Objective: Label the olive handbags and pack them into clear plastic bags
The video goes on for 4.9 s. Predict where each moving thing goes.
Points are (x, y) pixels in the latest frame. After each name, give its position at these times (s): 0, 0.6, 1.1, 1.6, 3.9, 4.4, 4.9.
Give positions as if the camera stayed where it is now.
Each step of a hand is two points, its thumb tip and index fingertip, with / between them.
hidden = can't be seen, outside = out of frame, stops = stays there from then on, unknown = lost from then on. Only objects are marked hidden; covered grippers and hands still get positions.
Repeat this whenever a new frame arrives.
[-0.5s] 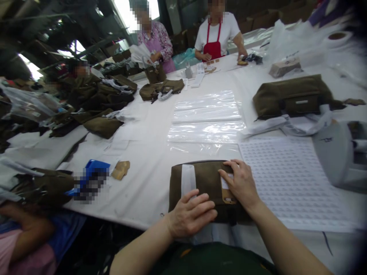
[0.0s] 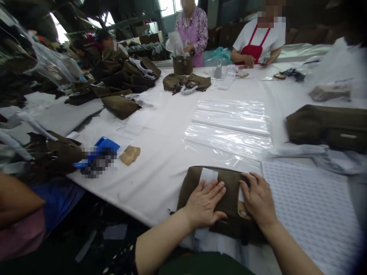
olive handbag: (221, 200) (218, 199) (213, 197) (213, 197) (213, 197) (213, 197) (217, 194)
clear plastic bag: (227, 144) (227, 144) (223, 145) (222, 148) hidden (218, 195) (227, 192)
left hand: (226, 221)/(225, 193) (223, 199)/(222, 178) (204, 144)/(204, 144) (210, 135)/(207, 136) unknown
right hand: (243, 185)/(244, 178) (224, 190)/(223, 173) (252, 160)/(251, 149) (236, 145)/(234, 145) unknown

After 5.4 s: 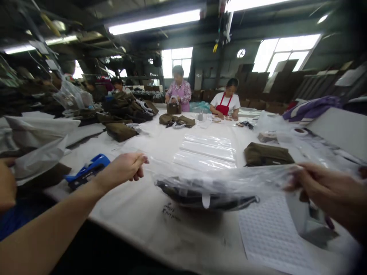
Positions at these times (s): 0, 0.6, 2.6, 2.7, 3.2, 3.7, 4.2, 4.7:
olive handbag: (204, 199) (199, 181) (193, 183) (196, 176) stops
clear plastic bag: (212, 187) (203, 165) (185, 204) (188, 196) stops
white label sheet: (270, 233) (270, 233) (270, 233) (270, 233) (253, 237) (256, 233) (261, 221) (269, 211)
left hand: (148, 161)/(148, 169) (166, 129)/(164, 133) (162, 196)/(164, 197) (168, 186)/(175, 185) (257, 184)/(251, 178) (267, 186)/(266, 187) (272, 188)/(273, 191) (270, 189)/(271, 192)

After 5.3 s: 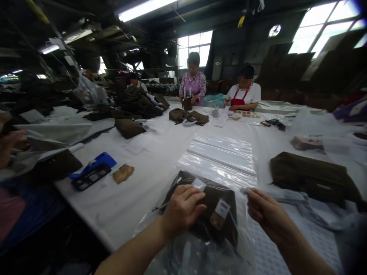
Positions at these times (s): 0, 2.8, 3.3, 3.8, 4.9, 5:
olive handbag: (202, 210) (229, 217) (219, 216) (208, 198) (202, 186) (204, 187)
clear plastic bag: (198, 225) (234, 207) (230, 203) (214, 180) (205, 211) (206, 212)
left hand: (208, 210)/(209, 198) (129, 160)/(156, 131) (155, 159)/(168, 162) (160, 128)/(165, 135) (146, 232)/(149, 233) (154, 219)/(157, 220)
right hand: (246, 192)/(246, 197) (277, 232)/(280, 222) unknown

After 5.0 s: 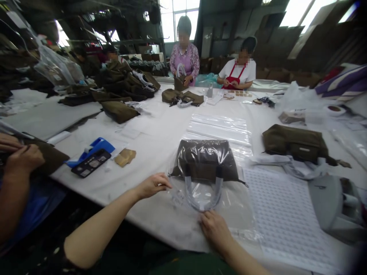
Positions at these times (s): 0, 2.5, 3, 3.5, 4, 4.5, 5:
olive handbag: (206, 160) (203, 169) (212, 165) (219, 172) (220, 190) (218, 187) (213, 185)
clear plastic bag: (208, 182) (205, 183) (208, 173) (218, 193) (215, 201) (216, 199) (211, 193)
left hand: (170, 188)/(173, 189) (199, 186)/(199, 177) (194, 202)/(196, 191) (190, 227)/(194, 226) (172, 216)/(175, 217) (203, 207)/(202, 192) (203, 204)/(201, 189)
right hand: (201, 222)/(200, 224) (221, 162)/(218, 159) unknown

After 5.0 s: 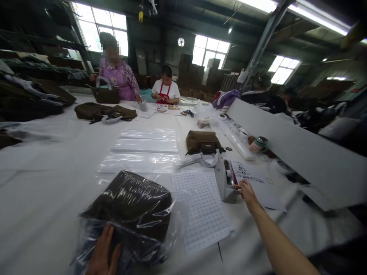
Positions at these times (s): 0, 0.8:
clear plastic bag: (129, 225) (126, 234)
left hand: (118, 247)/(111, 229) (114, 251)/(102, 233)
right hand: (239, 181)/(243, 180) (169, 203)/(178, 205)

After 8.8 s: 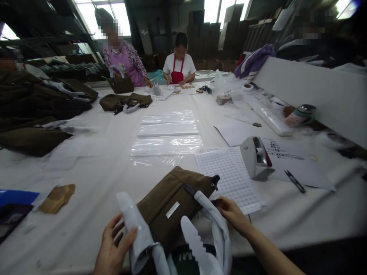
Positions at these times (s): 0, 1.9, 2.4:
left hand: (132, 223)/(122, 215) (139, 227)/(125, 204) (160, 199)/(151, 180)
right hand: (214, 207)/(214, 204) (187, 186)/(190, 172) (172, 197)/(172, 179)

